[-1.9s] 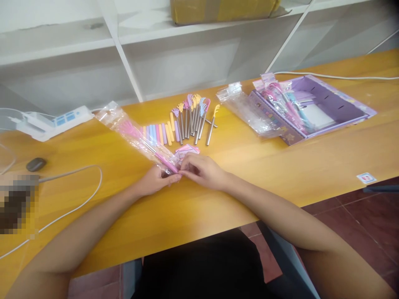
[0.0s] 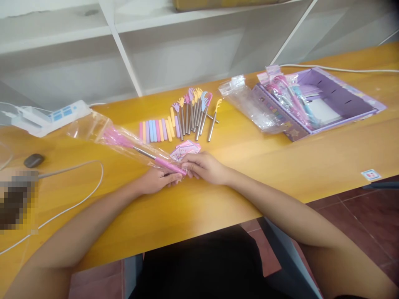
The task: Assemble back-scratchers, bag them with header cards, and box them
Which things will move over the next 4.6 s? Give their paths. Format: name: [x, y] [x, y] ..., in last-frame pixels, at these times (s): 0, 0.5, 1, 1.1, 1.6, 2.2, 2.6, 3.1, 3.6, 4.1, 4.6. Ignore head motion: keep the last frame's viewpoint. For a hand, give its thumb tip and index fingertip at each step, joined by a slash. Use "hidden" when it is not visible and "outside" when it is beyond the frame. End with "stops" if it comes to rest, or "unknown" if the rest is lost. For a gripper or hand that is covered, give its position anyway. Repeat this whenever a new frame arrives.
pink back-scratcher in clear bag: [133, 148] [160, 149] [179, 161] [181, 164] [184, 189] [187, 209] [187, 213] [189, 216] [191, 216] [192, 219] [193, 220]
pink and purple header card: hidden hidden hidden hidden hidden hidden hidden [188, 154] [178, 166] [180, 155] [178, 158]
left hand: [180, 175]/[177, 183] [181, 193]/[180, 196] [174, 196]/[188, 207] [175, 197]/[187, 209] [175, 168]/[179, 176] [176, 159]/[172, 155] [173, 156]/[173, 155] [172, 156]/[173, 156] [170, 162]/[177, 157] [173, 160]/[176, 154] [171, 158]/[176, 153]
right hand: [182, 164]/[186, 173] [185, 166]/[179, 163] [184, 153]/[188, 144] [182, 153]/[185, 141] [182, 172]/[183, 169] [189, 157]/[193, 154] [190, 171]/[195, 156] [188, 165]/[201, 159] [184, 165]/[187, 168] [186, 158]/[187, 155] [185, 160]/[184, 156]

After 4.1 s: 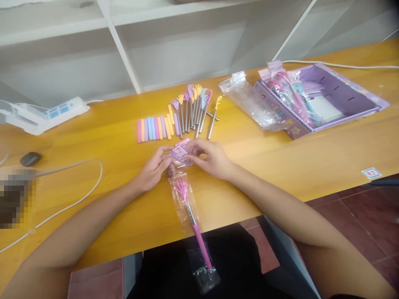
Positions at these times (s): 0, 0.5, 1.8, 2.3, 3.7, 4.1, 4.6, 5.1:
pink back-scratcher in clear bag: [191, 218] [192, 219] [190, 221] [189, 223] [187, 212] stops
pink and purple header card: [179, 154] [177, 156] [176, 174] [176, 175] [179, 162] [179, 163] [177, 161] [177, 160]
left hand: [171, 158]/[175, 152] [170, 156]/[175, 152] [170, 157]/[178, 152] [172, 159]/[178, 153] [181, 170]/[183, 164] [180, 171]/[183, 163] [179, 165]/[181, 162] [179, 165]/[181, 162]
right hand: [185, 157]/[186, 153] [184, 159]/[183, 154] [185, 174]/[175, 171] [184, 177]/[174, 173] [194, 166]/[183, 168] [193, 168]/[189, 172] stops

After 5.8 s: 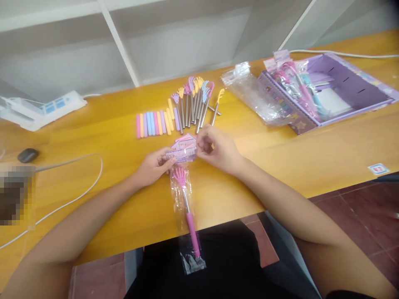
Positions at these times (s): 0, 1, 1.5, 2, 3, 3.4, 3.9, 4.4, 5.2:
pink back-scratcher in clear bag: [187, 205] [182, 163] [336, 24] [325, 47] [308, 83] stops
pink and purple header card: [177, 155] [148, 134] outside outside [305, 55] stops
pink handle grip: [138, 126] [138, 126] [138, 126] [138, 126] [138, 126] [137, 127] [134, 129] [131, 122] [173, 149]
telescopic rod with pink claw: [207, 105] [207, 105] [207, 105] [207, 105] [207, 105] [210, 104] [213, 109] [239, 95] [221, 129]
telescopic rod with yellow claw: [216, 110] [216, 110] [216, 110] [216, 110] [216, 110] [216, 110] [226, 109] [227, 105] [227, 105]
left hand: [177, 160]/[179, 155] [153, 138]/[151, 135] [156, 143]/[166, 142] [162, 146]/[170, 147] [134, 132]/[134, 128] [139, 137]/[137, 129] [135, 139]/[131, 124] [125, 126]/[125, 120] [169, 151]/[170, 154]
right hand: [199, 149]/[199, 145] [184, 171]/[188, 166] [321, 57]/[316, 63] unknown

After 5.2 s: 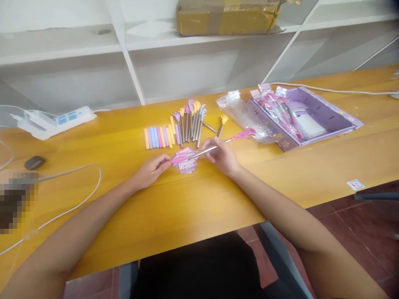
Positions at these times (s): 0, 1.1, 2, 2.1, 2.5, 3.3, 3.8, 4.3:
pink handle grip: [175, 160] [174, 160] [172, 161] [172, 161] [174, 161] [174, 163] [175, 165] [176, 176]
telescopic rod with pink claw: [218, 145] [217, 146] [211, 145] [211, 145] [211, 146] [205, 156] [199, 161] [197, 166]
left hand: [171, 162]/[172, 166] [171, 162]/[171, 167] [172, 165]/[171, 163] [172, 166]/[172, 164] [172, 162]/[174, 165] [171, 164]/[173, 168] [173, 166]/[176, 170] [183, 178]/[176, 184]
right hand: [214, 134]/[203, 150] [208, 142]/[200, 152] [241, 118]/[217, 133] [239, 119]/[218, 133] [237, 124]/[220, 137] [219, 142]/[198, 156] [207, 150]/[186, 154] [200, 158]/[181, 160]

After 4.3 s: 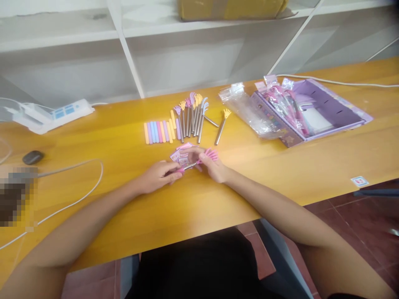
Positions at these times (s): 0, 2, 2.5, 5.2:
pink handle grip: [176, 172] [178, 180] [171, 175] [174, 177]
telescopic rod with pink claw: [198, 162] [305, 145] [193, 158] [283, 135]
left hand: [183, 173]/[176, 179] [185, 183]/[176, 188] [181, 173]/[175, 183] [183, 179]/[174, 185]

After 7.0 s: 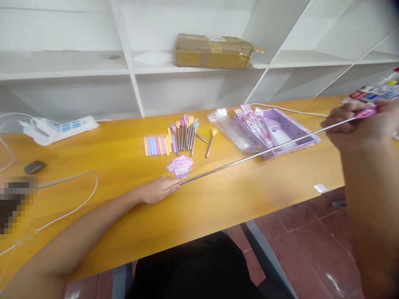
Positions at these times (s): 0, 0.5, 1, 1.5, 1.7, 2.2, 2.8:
pink handle grip: [173, 185] [175, 187] [172, 186] [168, 181] [164, 183] [168, 181] [167, 181]
telescopic rod with pink claw: [277, 147] [277, 148] [264, 147] [195, 161] [179, 173] [182, 172] [185, 170]
left hand: [181, 186]/[175, 194] [182, 191]/[174, 194] [180, 187]/[173, 193] [175, 180]/[168, 187] stops
right hand: [373, 102]/[360, 108] [365, 106]/[344, 112] [358, 101]/[329, 116] [215, 129]/[197, 150] [189, 154]/[175, 172] [191, 154]/[179, 173] [175, 167]/[177, 175]

